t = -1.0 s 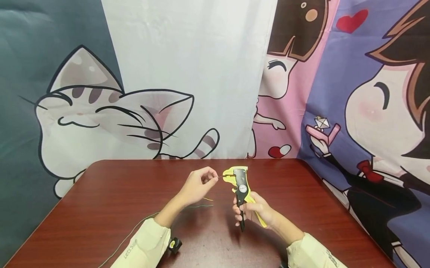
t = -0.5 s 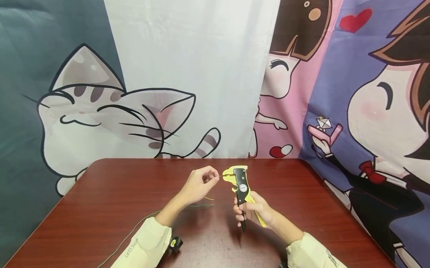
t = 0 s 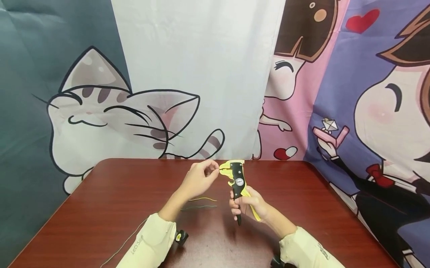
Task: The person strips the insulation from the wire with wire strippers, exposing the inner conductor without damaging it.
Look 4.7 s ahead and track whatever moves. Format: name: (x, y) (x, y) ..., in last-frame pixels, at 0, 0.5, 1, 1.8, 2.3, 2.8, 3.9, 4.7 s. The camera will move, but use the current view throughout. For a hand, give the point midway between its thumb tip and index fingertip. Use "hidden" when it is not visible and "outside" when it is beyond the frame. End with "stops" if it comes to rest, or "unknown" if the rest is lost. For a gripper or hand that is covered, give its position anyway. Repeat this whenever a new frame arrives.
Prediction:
yellow and black wire strippers: (239, 183) (238, 171) (239, 172) (240, 174) (240, 173) (245, 170) (248, 172) (242, 177)
short thin dark wire: (218, 169) (218, 158) (219, 158) (219, 159) (217, 160) (211, 156) (207, 160) (206, 175)
left hand: (218, 172) (216, 161) (218, 162) (218, 163) (217, 164) (211, 160) (207, 163) (205, 178)
right hand: (234, 202) (232, 190) (233, 191) (234, 193) (233, 192) (239, 188) stops

